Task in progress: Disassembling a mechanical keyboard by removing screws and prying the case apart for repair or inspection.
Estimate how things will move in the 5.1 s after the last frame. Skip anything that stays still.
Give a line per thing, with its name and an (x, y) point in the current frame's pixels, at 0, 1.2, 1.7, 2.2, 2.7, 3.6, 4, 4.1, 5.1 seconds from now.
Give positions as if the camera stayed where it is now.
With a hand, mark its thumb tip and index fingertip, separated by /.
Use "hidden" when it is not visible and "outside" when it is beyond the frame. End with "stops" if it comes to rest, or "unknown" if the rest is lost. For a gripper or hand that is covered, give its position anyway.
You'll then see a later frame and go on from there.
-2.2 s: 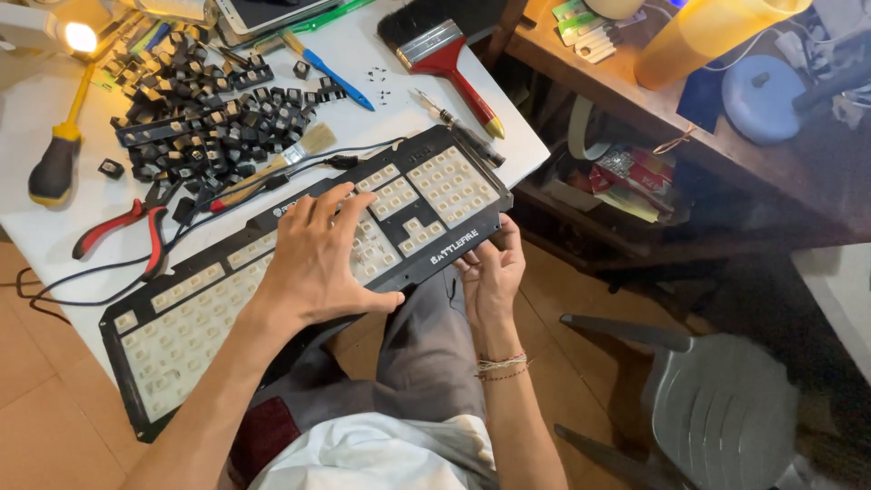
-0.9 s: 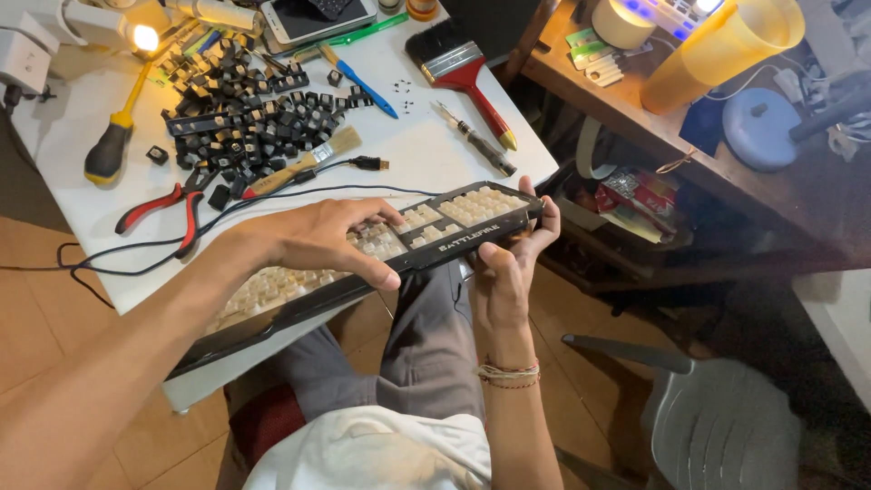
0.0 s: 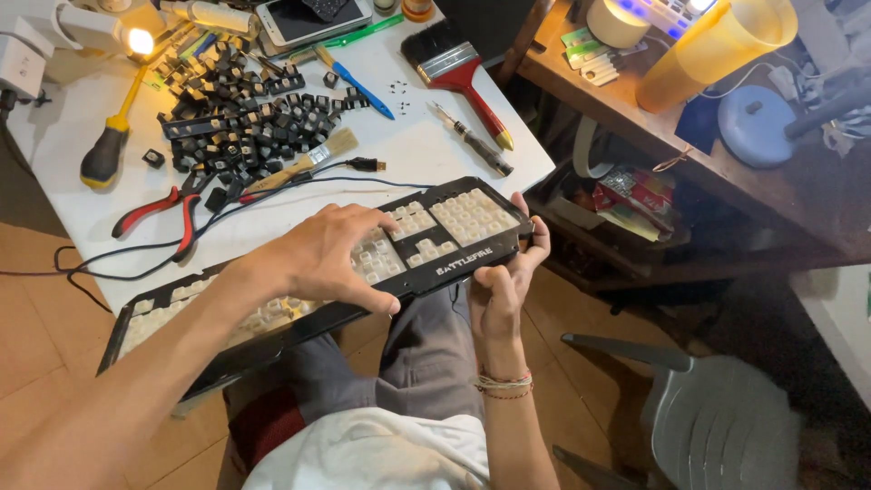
black keyboard with keycaps removed: (327, 283) (359, 280) (384, 273) (399, 262) (399, 258) (370, 266) (383, 243) (383, 242) (375, 255)
left hand: (397, 314)/(395, 234) (495, 313)/(502, 236) (494, 324)/(505, 249) (503, 329)/(505, 258) (506, 316)/(505, 263) (494, 227)/(478, 194) (499, 214)/(489, 203) (498, 214)/(490, 209) (493, 255)/(457, 202)
right hand: (483, 271)/(533, 223) (494, 316)/(531, 265) (504, 321)/(530, 265) (516, 318)/(545, 265) (513, 320)/(544, 268) (534, 309)/(512, 285) (540, 312)/(524, 282) (537, 307)/(523, 277) (521, 302)/(512, 278)

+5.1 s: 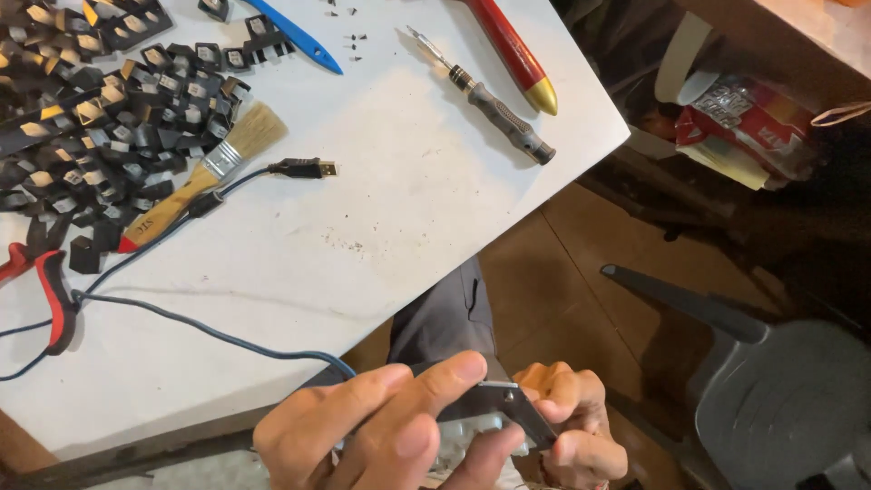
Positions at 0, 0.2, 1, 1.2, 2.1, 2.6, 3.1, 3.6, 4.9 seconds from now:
black keyboard with keycaps removed: (286, 449) (288, 449) (259, 353) (279, 346) (170, 377) (164, 389) (156, 396) (83, 434) (36, 444)
left hand: (507, 426)/(422, 406) (507, 445)/(422, 431) (463, 260)/(448, 197) (317, 262)/(294, 226) (158, 277)/(136, 295) (20, 351)/(9, 349) (66, 335)/(16, 350) outside outside
right hand: (557, 445)/(542, 421) (552, 440)/(541, 420) (533, 324)/(538, 268) (498, 322)/(519, 261) (190, 276)/(177, 265) (201, 274)/(195, 262) (151, 305)/(103, 285) outside/(12, 349) outside/(5, 358)

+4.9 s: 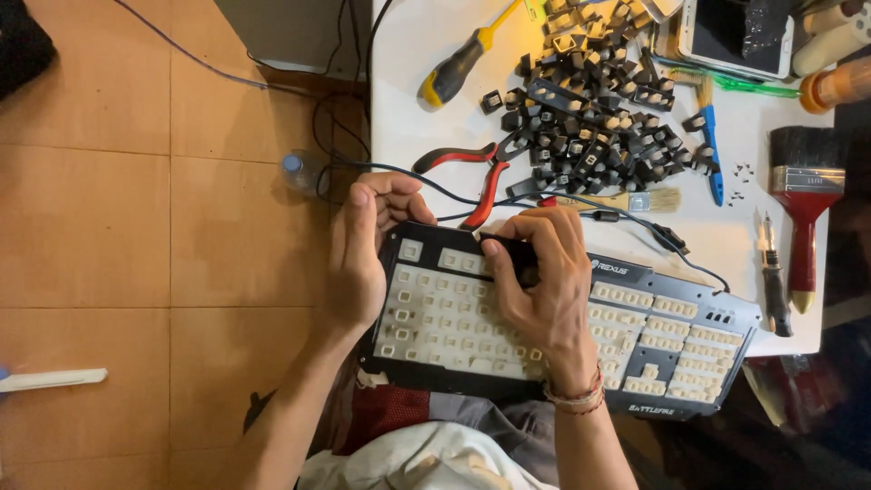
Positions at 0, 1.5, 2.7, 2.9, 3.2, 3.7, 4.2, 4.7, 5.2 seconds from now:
black keyboard with keycaps removed: (558, 320) (588, 463) outside outside outside outside outside outside (625, 464)
left hand: (350, 190)/(411, 189) (414, 438)/(421, 395) outside outside outside outside/(469, 463) outside outside (382, 392)/(395, 358)
right hand: (488, 237)/(502, 238) outside/(505, 459) outside outside outside outside outside outside (531, 463)/(512, 441)

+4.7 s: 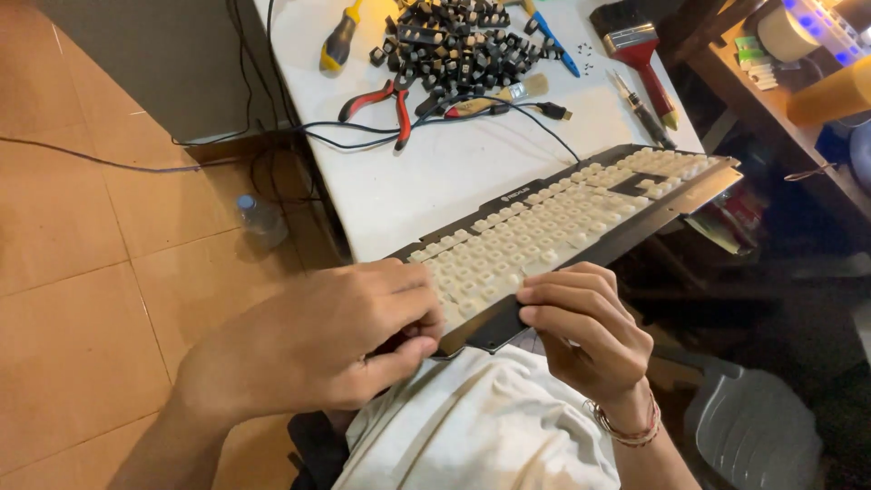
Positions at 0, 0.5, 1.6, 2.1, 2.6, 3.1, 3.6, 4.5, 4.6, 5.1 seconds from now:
black keyboard with keycaps removed: (551, 238) (545, 177) (489, 206) (490, 201) (492, 199) (489, 204) (496, 197) (497, 184) stops
left hand: (433, 345)/(423, 351) (376, 245)/(374, 210) (326, 214)/(343, 208) (324, 214)/(340, 207) (328, 209)/(345, 199) (328, 240)/(349, 217) (328, 245)/(350, 223) (329, 229)/(363, 224) (329, 229)/(361, 225) (328, 231)/(354, 228)
right hand: (528, 313)/(524, 315) (479, 190)/(457, 174) (546, 238)/(544, 208) (523, 252)/(521, 231) (497, 259)/(492, 234) (389, 302)/(388, 257) (387, 294)/(384, 262) (389, 278)/(389, 248) stops

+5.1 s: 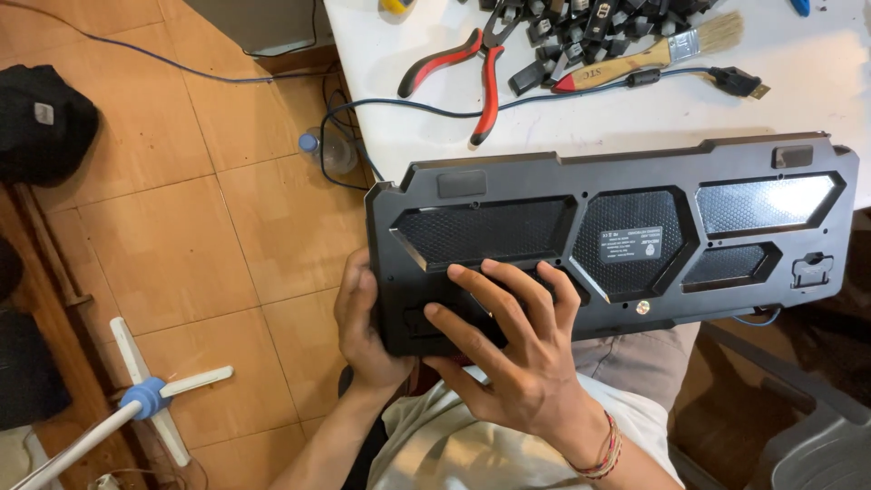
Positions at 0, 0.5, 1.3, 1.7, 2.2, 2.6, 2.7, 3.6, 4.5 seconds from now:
black keyboard with keycaps removed: (612, 242) (618, 239) (615, 242) (619, 244) (648, 228) (657, 199) (649, 198) (676, 155) (636, 153)
left hand: (364, 271)/(399, 256) (363, 270)/(399, 262) (410, 268)/(405, 232) (496, 330)/(389, 207) (517, 297)/(442, 232) (528, 265)/(499, 215) (613, 268)/(597, 210) (790, 210)/(811, 116) (782, 198)/(800, 111)
right hand: (427, 352)/(432, 312) (431, 341)/(432, 308) (658, 285)/(662, 294) (815, 254)/outside (843, 222)/outside outside outside outside outside

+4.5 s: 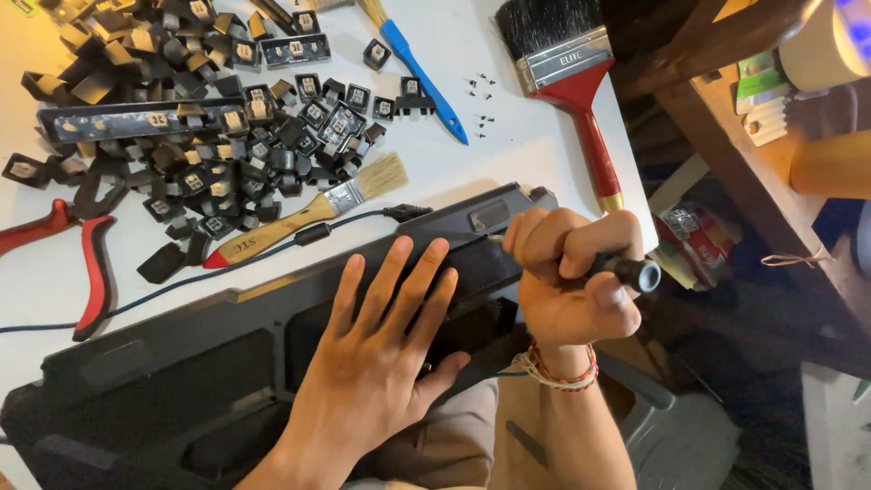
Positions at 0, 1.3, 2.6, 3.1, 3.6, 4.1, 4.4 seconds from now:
black keyboard with keycaps removed: (293, 347) (294, 364) (297, 366) (300, 367) stops
gray precision screwdriver: (592, 261) (547, 249) (543, 244) (543, 244) (556, 243) (549, 247) (561, 249)
right hand: (608, 273)/(576, 266) (544, 245)/(616, 260) (584, 242)/(556, 261) (567, 249)/(550, 262) (535, 226)/(611, 241) (560, 263)/(565, 253) (554, 256)/(529, 204)

